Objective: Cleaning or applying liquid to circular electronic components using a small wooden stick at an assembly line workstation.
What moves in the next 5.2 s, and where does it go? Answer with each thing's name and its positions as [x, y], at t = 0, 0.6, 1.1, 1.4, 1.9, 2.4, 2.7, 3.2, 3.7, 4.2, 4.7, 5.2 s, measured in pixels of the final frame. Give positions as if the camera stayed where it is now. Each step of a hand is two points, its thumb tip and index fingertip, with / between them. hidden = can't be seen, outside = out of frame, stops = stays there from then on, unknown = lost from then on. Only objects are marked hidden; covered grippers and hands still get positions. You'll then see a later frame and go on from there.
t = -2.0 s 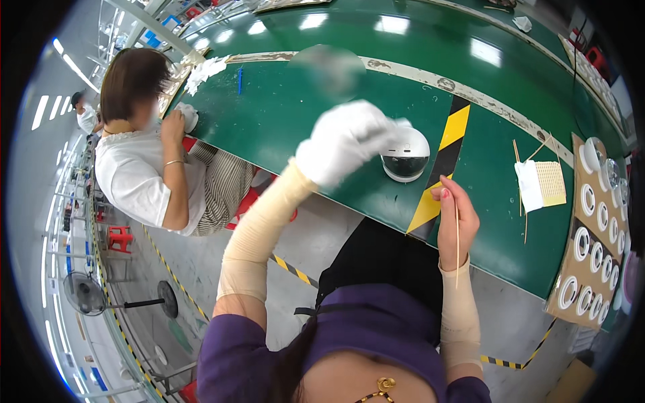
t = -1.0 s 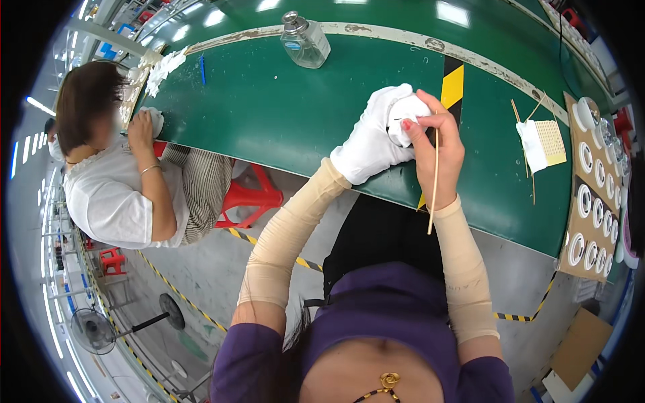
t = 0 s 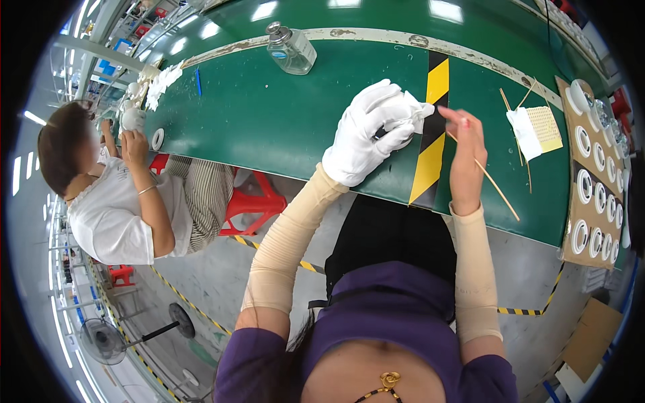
thin wooden stick: [484, 175] [465, 153] [445, 156] [465, 147] [455, 140] [454, 133] [463, 129] [455, 124] [458, 126] [452, 124] [434, 149] [483, 135]
white wiping cloth: [415, 111] [414, 115] [401, 108] [410, 105] [400, 106] [400, 104] [406, 105] [401, 106] [401, 108] [396, 101] [392, 100] [420, 114]
left hand: [406, 134]/[404, 107] [405, 140]/[394, 109] [408, 148]/[389, 91] [412, 147]/[392, 90] [412, 146]/[391, 90] [412, 145]/[397, 92] [412, 148]/[394, 89] [412, 148]/[394, 89] [413, 147]/[397, 90] [413, 146]/[399, 85] [408, 146]/[397, 98] [413, 150]/[393, 91]
right hand: [465, 120]/[445, 120] [424, 137]/[421, 134] [401, 134]/[407, 133] [416, 127]/[421, 129] [411, 127]/[412, 127] [407, 125]/[408, 122] [423, 122]/[422, 121] [419, 119]/[419, 117] [419, 121]/[419, 123] [406, 123]/[408, 121] [382, 131]/[387, 132] [447, 120]/[444, 119]

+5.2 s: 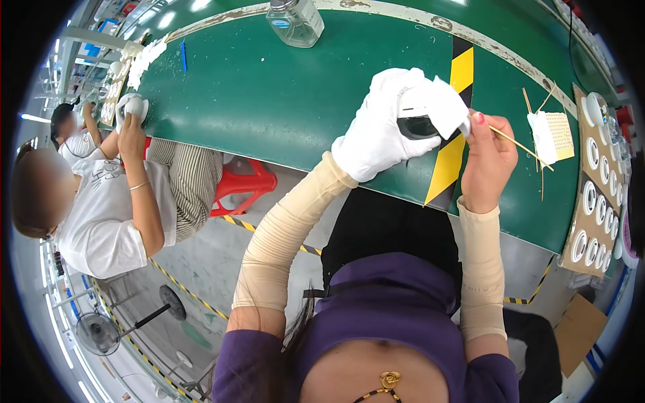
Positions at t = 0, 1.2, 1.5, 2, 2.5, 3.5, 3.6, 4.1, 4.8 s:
thin wooden stick: [512, 141] [486, 127] [490, 157] [480, 167] [488, 159] [492, 161] [487, 155] [494, 140] [489, 157]
white wiping cloth: [446, 107] [435, 96] [447, 102] [447, 107] [442, 100] [439, 94] [441, 101] [445, 113] [439, 109]
left hand: [432, 145]/[419, 77] [427, 133]/[414, 72] [434, 131]/[419, 77] [439, 130]/[416, 77] [441, 143]/[416, 84] [430, 134]/[407, 76] [425, 127]/[407, 75] [426, 141]/[407, 70] [432, 139]/[403, 77]
right hand: [476, 118]/[472, 117] [451, 113]/[451, 108] [451, 119]/[451, 115] [443, 129]/[445, 127] [450, 118]/[446, 119] [447, 117]/[443, 120] [445, 113]/[444, 114] [451, 106]/[444, 111] [445, 105]/[447, 127]

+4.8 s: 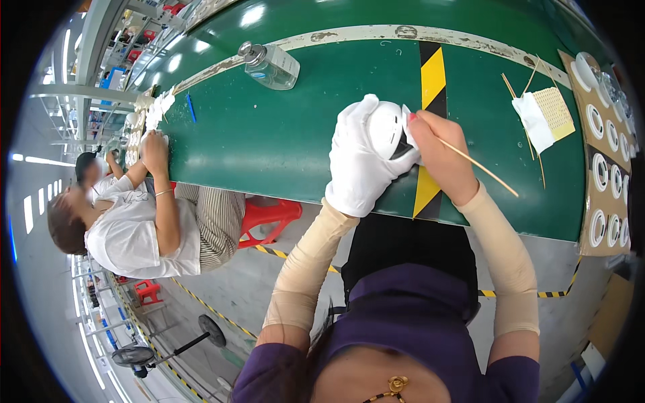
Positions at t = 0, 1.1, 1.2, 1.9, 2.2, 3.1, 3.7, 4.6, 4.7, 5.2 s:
white and black dome camera: [389, 132] [391, 132] [392, 132] [394, 147] [396, 134] [399, 144] [384, 130] [385, 138] stops
thin wooden stick: [468, 158] [447, 163] [448, 174] [493, 149] [518, 143] [481, 150] [439, 183] [442, 189] [443, 189] [436, 211]
white wiping cloth: [408, 123] [407, 126] [406, 157] [407, 111] [411, 119] [411, 130] [411, 128] [410, 131] [410, 131] [406, 138]
left hand: [414, 152]/[370, 100] [415, 152]/[376, 99] [415, 153]/[373, 99] [409, 157]/[393, 108] [411, 149]/[411, 133] [415, 145]/[408, 136] [416, 155]/[370, 98] unknown
right hand: [411, 118]/[421, 138] [406, 125]/[420, 135] [405, 140]/[420, 147] [436, 121]/[420, 122] [480, 113]/[450, 117] [477, 141]/[464, 137] [418, 166]/[423, 163] [421, 171]/[422, 159] [421, 171]/[421, 157] [407, 183]/[402, 172]

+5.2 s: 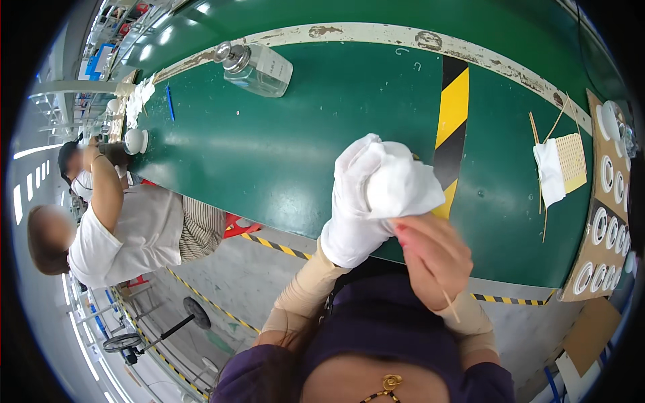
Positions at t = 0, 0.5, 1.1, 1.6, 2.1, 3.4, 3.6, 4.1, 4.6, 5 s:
thin wooden stick: [433, 276] [461, 241] [459, 236] [454, 251] [451, 252] [442, 243] [444, 222] [459, 223] [442, 246] [445, 242]
white wiping cloth: [414, 187] [413, 163] [409, 153] [418, 160] [410, 165] [420, 163] [424, 153] [422, 173] [430, 179] [430, 174]
left hand: [419, 214]/[376, 147] [419, 206]/[382, 144] [419, 203]/[378, 146] [419, 206]/[378, 149] [418, 202]/[380, 146] [416, 200]/[373, 146] [412, 194]/[372, 142] [405, 211]/[383, 136] [415, 201]/[370, 139] [417, 202]/[370, 140]
right hand: [407, 237]/[404, 230] [426, 209]/[436, 203] [430, 203]/[436, 200] [427, 218]/[430, 207] [427, 211]/[424, 196] [420, 203]/[424, 187] [422, 187]/[424, 170] [427, 196]/[421, 179] [417, 213]/[417, 197] [421, 205]/[422, 189]

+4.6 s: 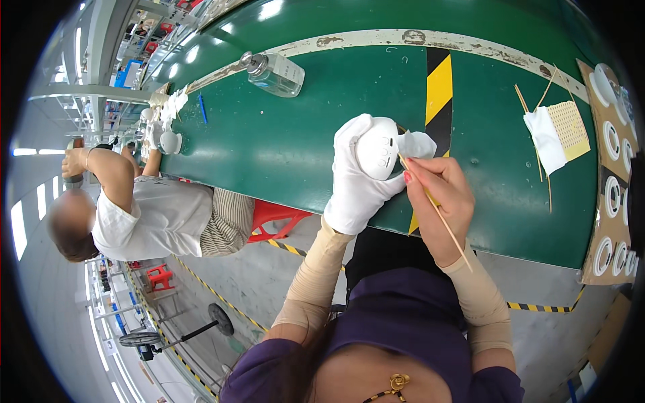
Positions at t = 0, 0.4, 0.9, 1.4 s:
thin wooden stick: [436, 210] [438, 203] [444, 186] [440, 204]
white wiping cloth: [416, 146] [415, 141] [408, 131] [409, 140]
right hand: [409, 178]/[406, 162] [411, 170]/[409, 154] [412, 153]/[407, 137] [409, 166]/[405, 148]

